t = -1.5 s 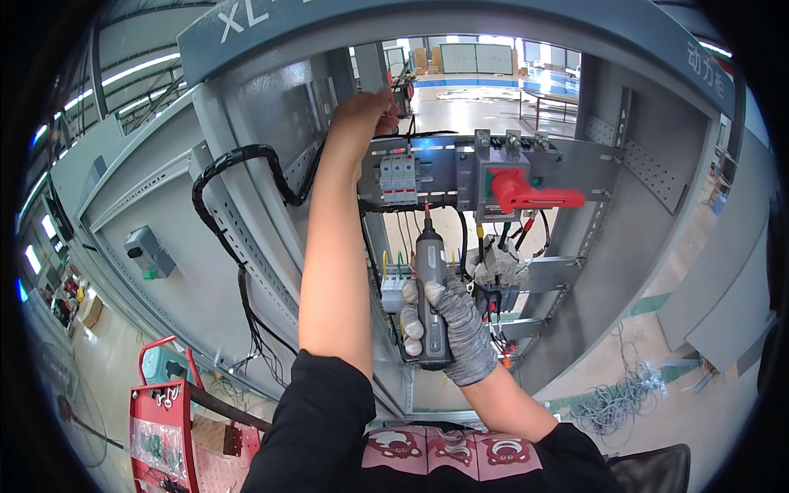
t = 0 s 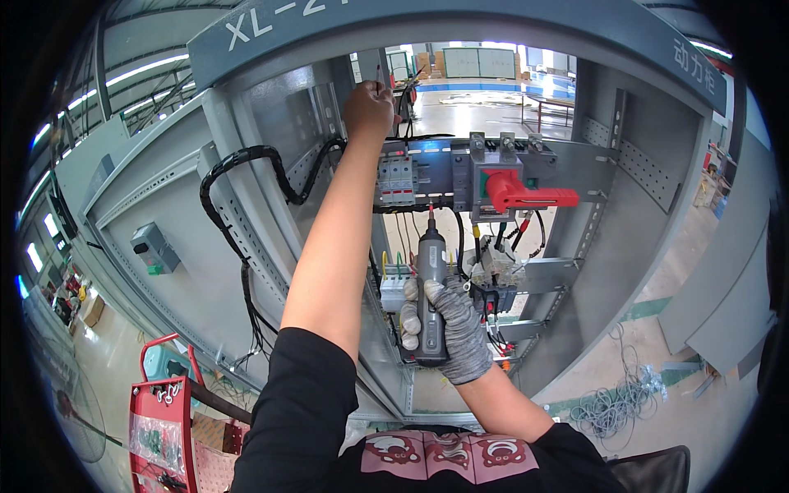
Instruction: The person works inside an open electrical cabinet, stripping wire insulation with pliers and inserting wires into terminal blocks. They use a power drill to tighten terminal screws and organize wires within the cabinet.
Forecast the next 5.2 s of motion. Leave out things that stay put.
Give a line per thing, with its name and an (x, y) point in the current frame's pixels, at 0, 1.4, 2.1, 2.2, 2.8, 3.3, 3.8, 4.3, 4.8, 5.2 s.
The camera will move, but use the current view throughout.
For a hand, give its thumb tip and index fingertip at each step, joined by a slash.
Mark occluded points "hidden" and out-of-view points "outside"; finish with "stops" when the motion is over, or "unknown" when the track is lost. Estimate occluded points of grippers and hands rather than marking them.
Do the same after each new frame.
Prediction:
gray electric screwdriver: (430, 290) (419, 277) (405, 249) (406, 245) (407, 244) (402, 238) (399, 228) (394, 231) (389, 235) (416, 270)
thin black wire with red ferrule: (387, 101) (398, 116) (399, 130) stops
left hand: (388, 88)/(386, 88) (402, 139)/(401, 132) (398, 143)/(396, 145) (399, 142)/(397, 143) (400, 148)/(396, 143) (402, 139)/(392, 148) stops
right hand: (429, 283)/(417, 287) (415, 267)/(406, 267) (407, 230)/(384, 229) (408, 226)/(385, 225) (410, 222)/(390, 228) (401, 214)/(385, 222) (401, 202)/(383, 209) (395, 209)/(379, 212) (383, 210)/(372, 218) (416, 251)/(401, 262)

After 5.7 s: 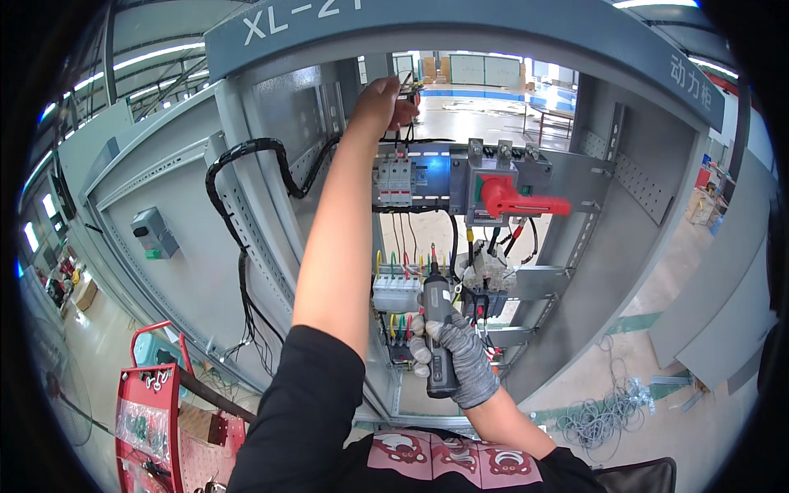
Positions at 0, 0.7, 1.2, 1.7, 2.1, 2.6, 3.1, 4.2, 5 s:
gray electric screwdriver: (439, 330) (419, 336) (424, 294) (409, 271) (393, 241) (383, 232) (378, 229) (374, 228) (387, 283)
thin black wire with red ferrule: (402, 89) (377, 150) (384, 131) stops
left hand: (399, 80)/(407, 93) (383, 165)/(377, 166) (386, 136)/(387, 132) (389, 148)/(388, 146) (387, 149)/(384, 145) (388, 149)/(385, 145) (387, 149)/(385, 146) (387, 148)/(385, 147) (389, 150)/(392, 145)
right hand: (431, 324)/(424, 320) (411, 332)/(406, 326) (415, 291)/(409, 283) (400, 265)/(393, 269) (389, 217)/(378, 225) (380, 205)/(366, 205) (375, 207)/(363, 206) (369, 202)/(359, 203) (376, 270)/(369, 269)

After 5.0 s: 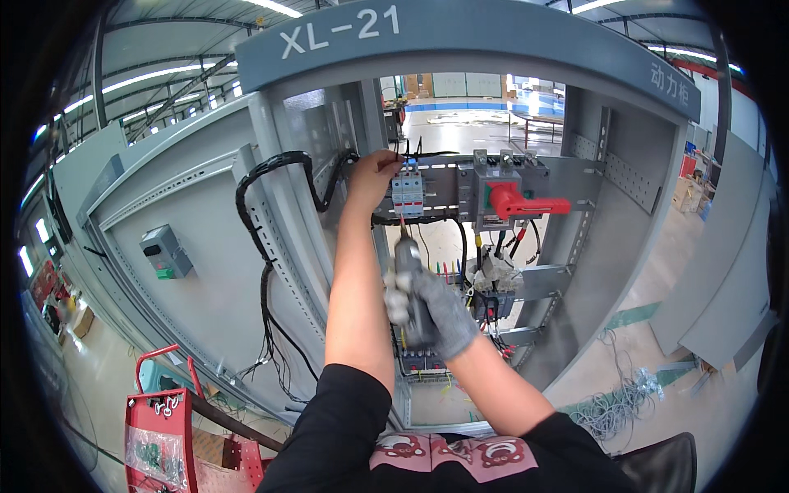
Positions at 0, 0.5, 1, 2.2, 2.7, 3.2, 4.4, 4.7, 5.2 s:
gray electric screwdriver: (413, 288) (491, 371) (478, 370) (480, 370) (480, 371) (484, 372) (475, 384) (475, 387) (460, 413)
left hand: (398, 165)/(399, 161) (398, 152)/(394, 154) (395, 153)/(392, 159) (396, 161)/(395, 161) (413, 143)/(409, 138) (416, 137)/(412, 127) (384, 129)/(388, 126) (403, 234)/(403, 224) (369, 184)/(372, 161)
right hand: (402, 276)/(393, 277) (479, 378)/(480, 370) (468, 376)/(468, 370) (471, 374)/(471, 369) (470, 376)/(471, 372) (472, 376)/(473, 371) (466, 393)/(463, 378) (468, 403)/(462, 384) (456, 424)/(454, 416)

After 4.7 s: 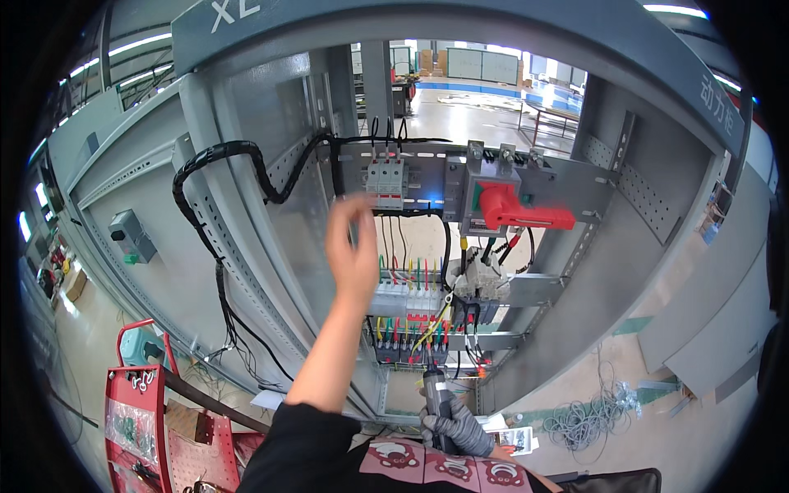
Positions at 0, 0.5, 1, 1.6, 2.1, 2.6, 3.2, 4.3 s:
gray electric screwdriver: (438, 402) (421, 424) (433, 417) (477, 409) (453, 397) (451, 383) (446, 387) (437, 381)
thin black wire with red ferrule: (402, 237) (402, 237) (402, 237) (402, 237) (399, 231) (401, 230) (402, 224) (402, 212)
left hand: (369, 232)/(370, 220) (338, 169)/(343, 142) (342, 156)/(355, 132) (378, 281)/(387, 270) (409, 251)/(413, 244) (418, 252)/(424, 240) (421, 249)/(412, 245) (403, 217)/(403, 208)
right hand: (427, 419)/(425, 396) (415, 435)/(415, 426) (420, 426)/(421, 405) (469, 416)/(470, 404) (447, 405)/(447, 392) (443, 390)/(446, 374) (438, 392)/(440, 378) (428, 387)/(430, 375)

